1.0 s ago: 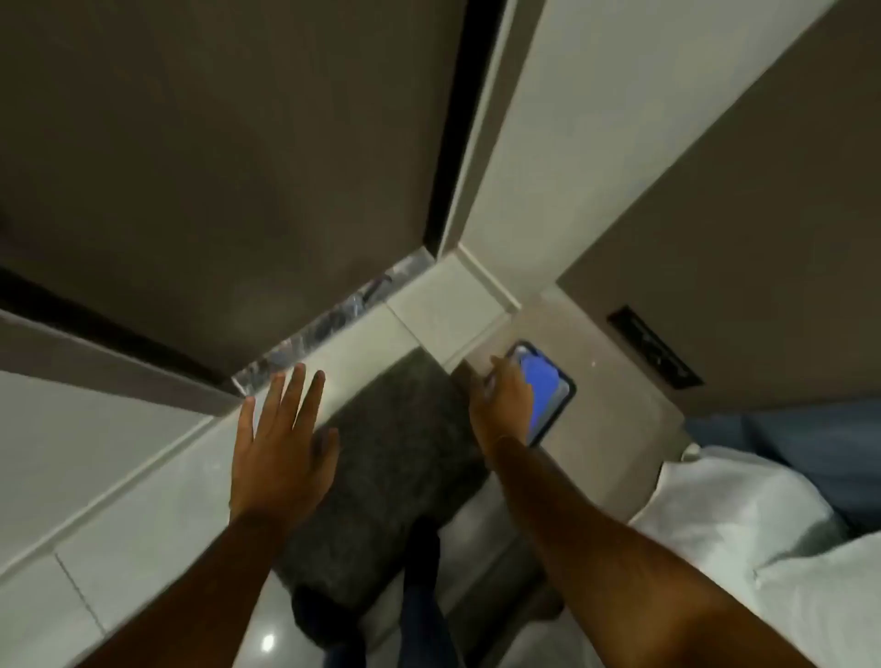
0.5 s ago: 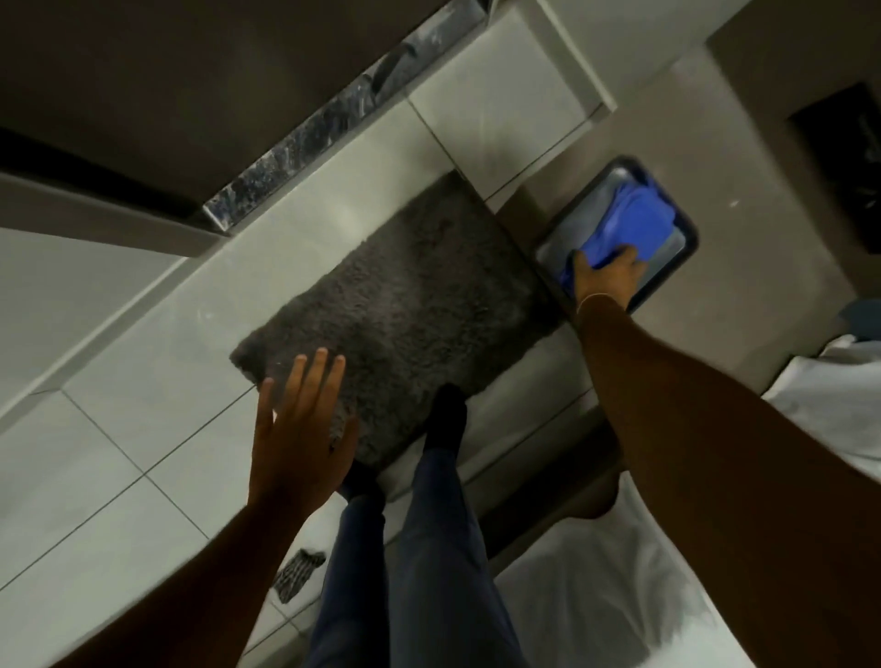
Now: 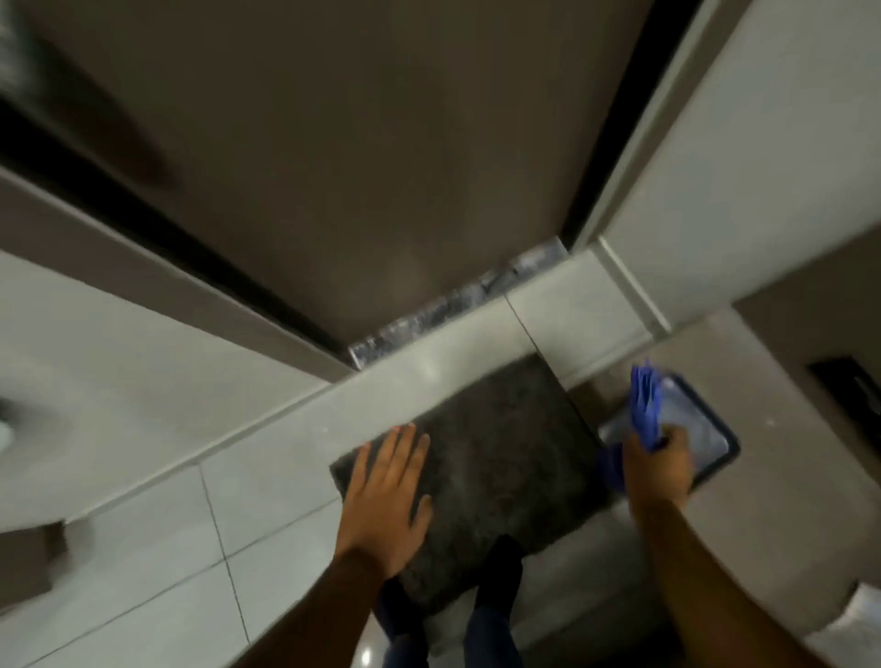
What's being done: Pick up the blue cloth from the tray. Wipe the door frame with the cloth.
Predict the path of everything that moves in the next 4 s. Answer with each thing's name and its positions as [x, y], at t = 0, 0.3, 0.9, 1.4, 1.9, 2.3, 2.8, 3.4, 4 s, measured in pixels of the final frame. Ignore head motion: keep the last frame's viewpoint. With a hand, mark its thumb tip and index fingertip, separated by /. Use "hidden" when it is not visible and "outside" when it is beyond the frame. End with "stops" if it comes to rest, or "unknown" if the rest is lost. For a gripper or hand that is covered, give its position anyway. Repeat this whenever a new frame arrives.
blue cloth: [641, 417] [419, 356] hidden hidden hidden hidden hidden hidden hidden
left hand: [426, 496]/[419, 437] [200, 387]/[144, 287] unknown
right hand: [630, 437]/[645, 441] [396, 377]/[420, 378] unknown

